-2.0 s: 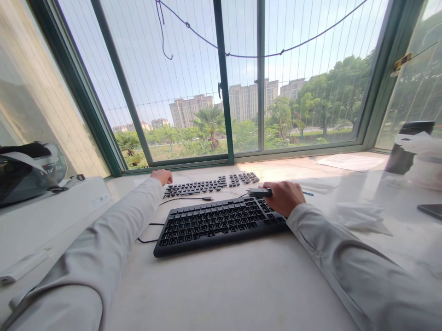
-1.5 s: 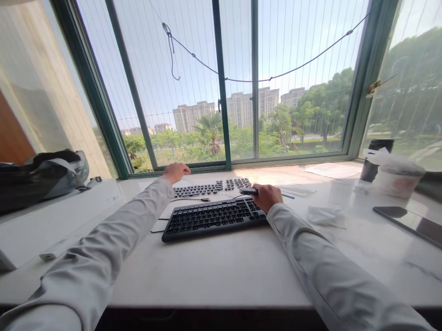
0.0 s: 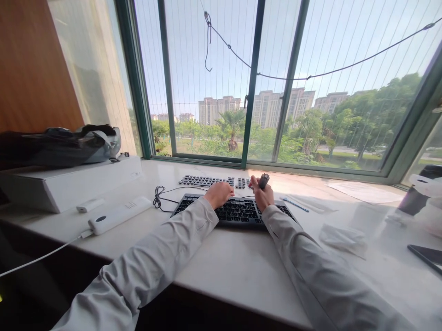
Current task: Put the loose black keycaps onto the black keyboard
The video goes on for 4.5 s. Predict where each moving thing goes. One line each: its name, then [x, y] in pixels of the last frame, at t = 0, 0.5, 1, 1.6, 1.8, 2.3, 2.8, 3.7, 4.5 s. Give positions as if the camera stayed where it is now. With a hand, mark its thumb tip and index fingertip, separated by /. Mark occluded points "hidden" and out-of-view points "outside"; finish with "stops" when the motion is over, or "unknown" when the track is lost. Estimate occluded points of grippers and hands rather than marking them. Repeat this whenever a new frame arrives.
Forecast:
dark handheld prying tool: [263, 182] [266, 185] [261, 186] [256, 184] [258, 183] [254, 180] [250, 182] [250, 182] [264, 188]
left hand: [234, 194]/[232, 197] [237, 198]/[235, 199] [244, 205]/[241, 203] [242, 205]/[240, 204] [242, 205]/[240, 203] [242, 206]/[240, 204] [241, 206]/[239, 204] [240, 205]/[240, 204] [247, 207]/[243, 201]
right hand: [252, 179]/[248, 189] [257, 176]/[254, 186] [250, 178]/[249, 187] [246, 179]/[246, 186] [246, 180]/[248, 186] [245, 176]/[249, 190] [238, 180]/[247, 192] [238, 182]/[246, 193] [255, 178]/[258, 191]

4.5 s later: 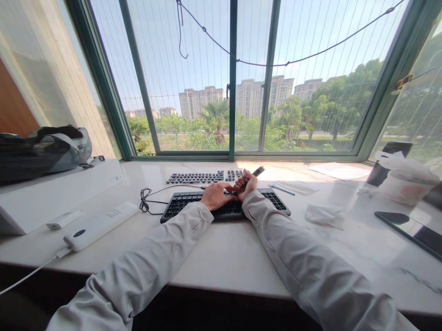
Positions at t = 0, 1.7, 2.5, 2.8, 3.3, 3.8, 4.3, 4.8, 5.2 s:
dark handheld prying tool: [253, 177] [239, 173] [241, 170] [241, 170] [247, 182] [242, 188] stops
black keycap: hidden hidden [226, 176] [226, 179] [214, 175] [211, 166] hidden hidden hidden
right hand: [244, 168]/[248, 180] [229, 178]/[228, 177] [232, 172]/[231, 180] [232, 172]/[231, 179] [248, 185]/[250, 188] [250, 192]/[250, 192] stops

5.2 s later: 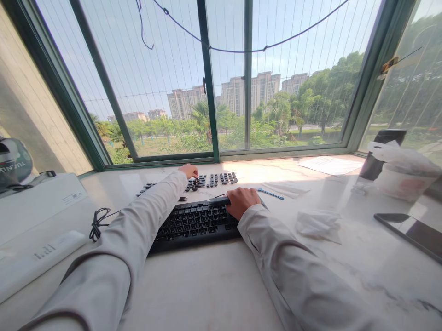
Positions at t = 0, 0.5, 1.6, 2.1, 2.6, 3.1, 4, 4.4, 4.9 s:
dark handheld prying tool: [220, 200] [223, 198] [229, 190] [225, 177] [226, 179] [222, 182] [222, 181] stops
left hand: [198, 178]/[197, 177] [198, 172]/[197, 173] [201, 196]/[200, 199] [205, 204]/[200, 204] [207, 209]/[203, 207] stops
right hand: [229, 204]/[231, 201] [230, 199]/[233, 200] [225, 191]/[225, 192] [210, 173]/[211, 178] [214, 174]/[216, 183] [209, 178]/[213, 186] [208, 179]/[212, 188] [206, 180]/[211, 187] [203, 180]/[208, 188]

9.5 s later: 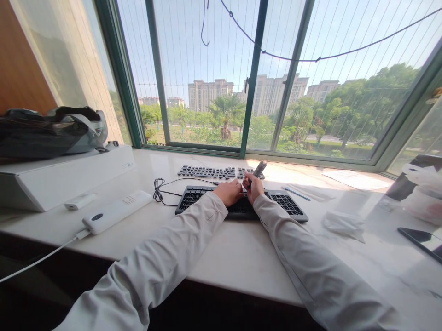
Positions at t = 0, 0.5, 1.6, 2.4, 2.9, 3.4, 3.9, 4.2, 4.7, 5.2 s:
dark handheld prying tool: [257, 173] [256, 173] [255, 170] [253, 170] [252, 173] [257, 173] [257, 172] [250, 177] [247, 180] [244, 188]
black keycap: hidden hidden hidden hidden hidden hidden [236, 179] [237, 179] [236, 179] [227, 174]
left hand: [245, 196]/[241, 192] [244, 196]/[241, 193] [244, 195]/[240, 192] [243, 198]/[241, 194] [242, 197]/[241, 193] [244, 197]/[240, 193] [240, 186]/[241, 182] [237, 184]/[240, 179] [239, 185]/[238, 181] [231, 179]/[231, 175]
right hand: [244, 172]/[250, 178] [244, 172]/[249, 178] [244, 171]/[247, 177] [243, 167]/[249, 180] [238, 170]/[248, 183] [244, 170]/[252, 182] [247, 169]/[253, 181] [243, 177]/[247, 181] [241, 183]/[244, 183] [248, 189]/[247, 186]

